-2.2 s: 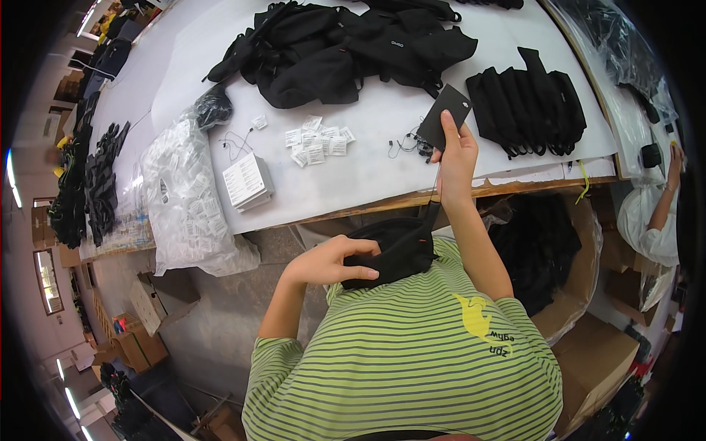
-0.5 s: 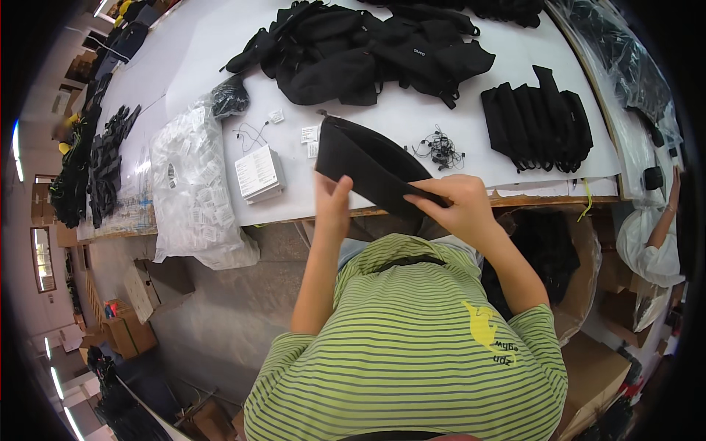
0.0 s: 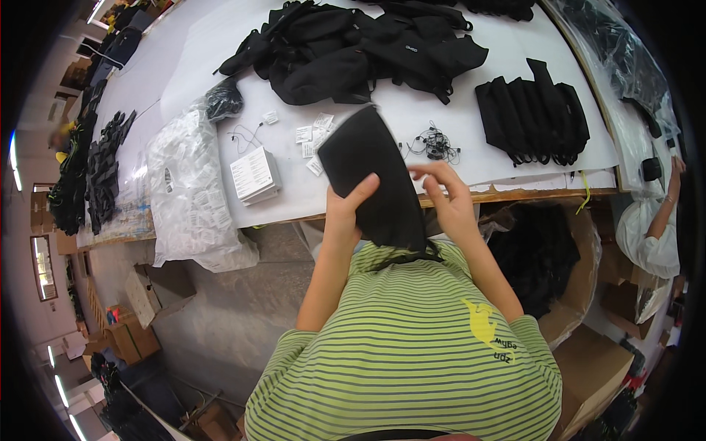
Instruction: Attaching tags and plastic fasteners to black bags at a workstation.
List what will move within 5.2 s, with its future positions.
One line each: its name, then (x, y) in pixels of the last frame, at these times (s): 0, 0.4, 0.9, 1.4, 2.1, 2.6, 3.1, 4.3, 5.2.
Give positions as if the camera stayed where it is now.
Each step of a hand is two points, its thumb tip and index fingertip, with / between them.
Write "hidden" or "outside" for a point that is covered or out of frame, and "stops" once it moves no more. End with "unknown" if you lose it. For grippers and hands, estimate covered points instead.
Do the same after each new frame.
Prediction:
black zippered pouch: (373, 182) (398, 207) (356, 177) (407, 153) (480, 103) hidden hidden hidden hidden
row of stacked black pouches: (532, 117) (532, 117) (532, 117) (532, 117) (537, 111) (519, 119) (524, 123) outside outside
heap of loose black pouches: (351, 51) (351, 51) (351, 51) (351, 51) (351, 51) (351, 51) (351, 51) (351, 51) (362, 63)
left hand: (373, 177)/(366, 158) (405, 195)/(401, 179) (348, 157)/(356, 154) (402, 153)/(397, 138) (483, 107)/(469, 91) (479, 107)/(447, 104) (481, 115)/(448, 103) outside (297, 37)/(283, 36)
right hand: (427, 173)/(418, 170) (428, 148)/(435, 143) (394, 228)/(402, 223) (490, 138)/(500, 109) (536, 121)/(547, 97) (527, 126)/(533, 97) (549, 139)/(556, 117) outside (461, 25)/(463, 22)

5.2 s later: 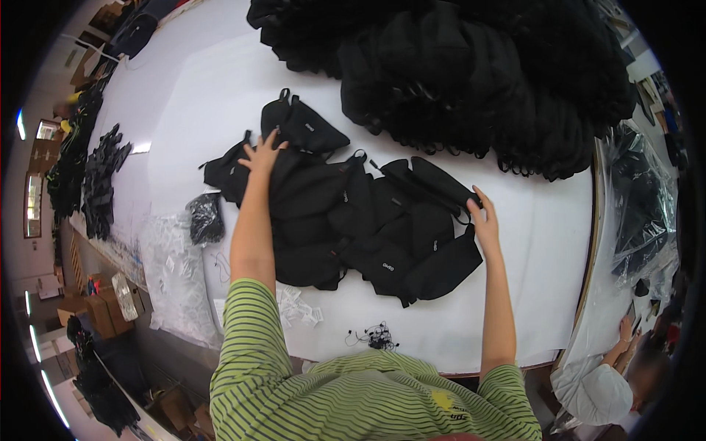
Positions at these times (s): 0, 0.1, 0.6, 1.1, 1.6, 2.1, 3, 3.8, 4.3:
black and white card hang tag: hidden hidden hidden hidden (232, 297) (225, 298) (337, 390) (343, 399) (353, 409)
black string tag fastener: hidden hidden hidden hidden hidden (368, 383) (361, 383) (358, 396) (368, 405)
left hand: (292, 138)/(280, 126) (306, 149)/(297, 135) (266, 244)/(260, 236) (254, 302)/(235, 293) (242, 307)/(214, 297) (221, 306)/(212, 298) (346, 395)/(344, 386) (345, 397)/(351, 399) (347, 402)/(357, 410)
right hand: (473, 200)/(480, 187) (462, 218)/(472, 202) (426, 316)/(428, 312) (363, 335)/(367, 333) (369, 323)/(374, 323) (384, 383)/(389, 383) (359, 392)/(369, 379) (362, 397)/(365, 394) (365, 405)/(372, 402)

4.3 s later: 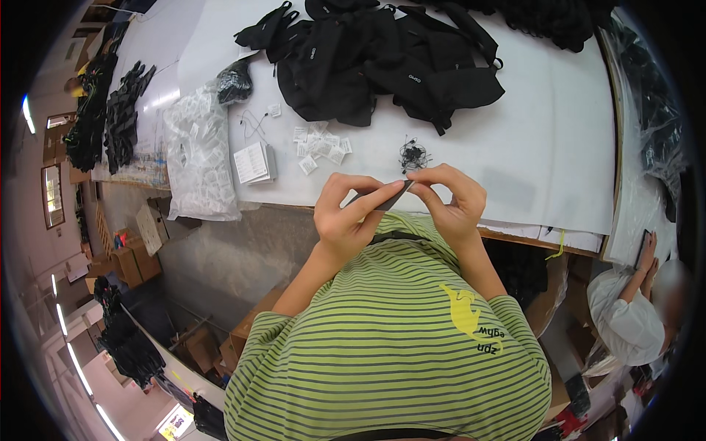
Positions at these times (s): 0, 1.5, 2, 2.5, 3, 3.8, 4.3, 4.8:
black zippered pouch with logo: (414, 88) (414, 88) (414, 88) (414, 88) (414, 88) (414, 88) (414, 90) (395, 160)
black and white card hang tag: (390, 196) (376, 182) (366, 201) (359, 199) (369, 207) (454, 156) (469, 157) (432, 185)
black string tag fastener: (409, 182) (394, 183) (390, 185) (381, 192) (383, 196) (463, 162) (470, 165) (378, 177)
left hand: (382, 193)/(396, 181) (390, 190)/(386, 187) (381, 197)/(370, 185) (375, 200)/(365, 196) (368, 211)/(369, 204) (442, 127)/(439, 130) (436, 138)/(431, 139) (371, 177)/(375, 170)
right hand: (405, 185)/(414, 173) (402, 192)/(404, 185) (397, 197)/(401, 191) (385, 198)/(389, 194) (388, 200)/(392, 194) (462, 166)/(462, 169) (468, 159)/(468, 161) (384, 185)/(385, 178)

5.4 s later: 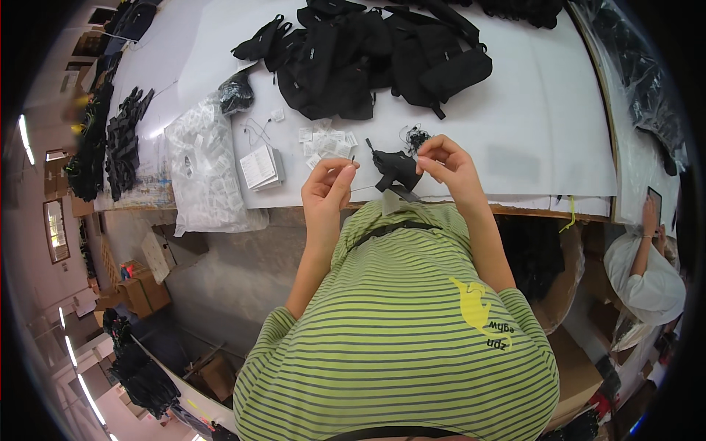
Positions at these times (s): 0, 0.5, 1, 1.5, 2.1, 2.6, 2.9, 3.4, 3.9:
black zippered pouch with logo: (396, 171) (392, 168) (391, 176) (394, 179) (395, 177) (402, 187) (406, 179) (393, 186) (392, 191)
black and white card hang tag: (392, 202) (390, 205) (415, 196) (415, 196) (417, 198) (455, 220) hidden hidden hidden
black string tag fastener: (381, 182) (379, 181) (400, 178) (401, 175) (403, 172) hidden hidden hidden hidden
left hand: (349, 168)/(352, 166) (365, 174)/(368, 169) (391, 184)/(391, 186) (396, 183)/(393, 186) (402, 177)/(396, 177) (439, 223)/(435, 217) (396, 202)/(398, 186) (374, 202)/(384, 187) (372, 200)/(373, 188)
right hand: (419, 161)/(419, 157) (393, 191)/(395, 184) (405, 169)/(405, 158) (406, 173)/(406, 157) (408, 171)/(408, 158) (406, 194)/(405, 180) (424, 173)/(413, 166) (421, 181)/(409, 172) (433, 183)/(418, 161)

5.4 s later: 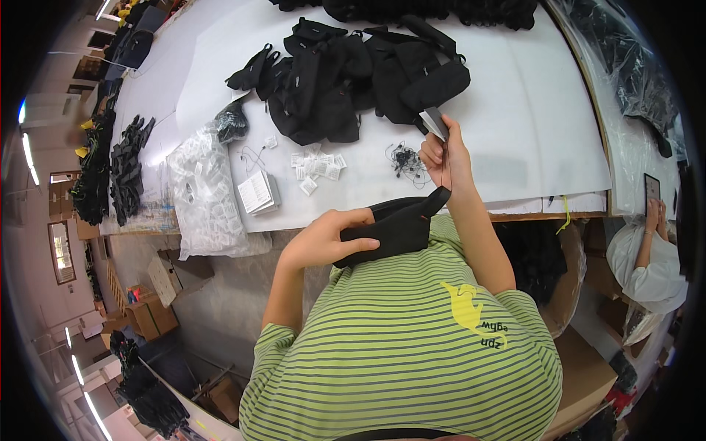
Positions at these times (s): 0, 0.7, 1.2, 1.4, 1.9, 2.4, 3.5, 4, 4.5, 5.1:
black zippered pouch with logo: (388, 230) (397, 220) (405, 215) (398, 211) (392, 179) (349, 162) (379, 188) (383, 188) (381, 189) (390, 196)
left hand: (377, 245)/(365, 237) (384, 230)/(375, 220) (386, 206)/(385, 197) (340, 164)/(328, 159) (367, 162)/(364, 153) (345, 164)/(342, 148) (378, 176)/(382, 161) (383, 169)/(386, 155) (379, 173)/(383, 151) (388, 173)/(394, 159)
right hand: (449, 114)/(439, 134) (445, 111)/(436, 120) (414, 221)/(420, 208) (419, 219)/(420, 206) (411, 194)/(407, 184) (383, 186)/(378, 174) (399, 137)/(404, 132) (408, 149)/(413, 145) (406, 142)/(413, 137) (417, 146)/(423, 145)

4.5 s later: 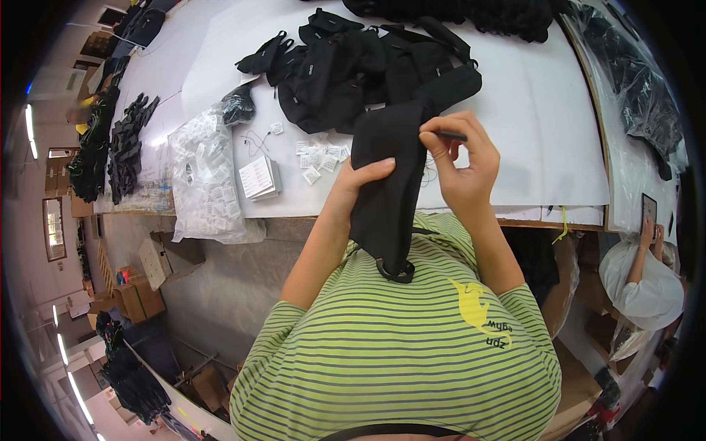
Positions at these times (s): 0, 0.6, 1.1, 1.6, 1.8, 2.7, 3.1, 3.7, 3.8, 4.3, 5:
black zippered pouch with logo: (388, 182) (387, 193) (371, 188) (360, 185) (347, 172) (362, 149) (390, 178) (446, 144) (473, 134) (485, 137) (485, 137)
black string tag fastener: hidden hidden hidden hidden hidden hidden hidden hidden hidden (425, 151) (435, 137)
left hand: (391, 163)/(395, 143) (400, 164)/(406, 152) (380, 152)/(389, 134) (368, 123)/(383, 120) (347, 107)/(367, 110) (327, 119)/(344, 113) (353, 188)/(344, 146) (344, 169)/(326, 145) (327, 172)/(310, 152) (280, 170)/(259, 161) (264, 173)/(253, 174)
right hand: (423, 134)/(430, 130) (433, 140)/(439, 138) (407, 142)/(415, 140) (391, 165)/(397, 161) (378, 191)/(383, 188) (401, 172)/(405, 142) (441, 167)/(420, 166) (447, 168)/(462, 141) (468, 155)/(487, 135) (425, 149)/(430, 148) (437, 125)/(441, 121)

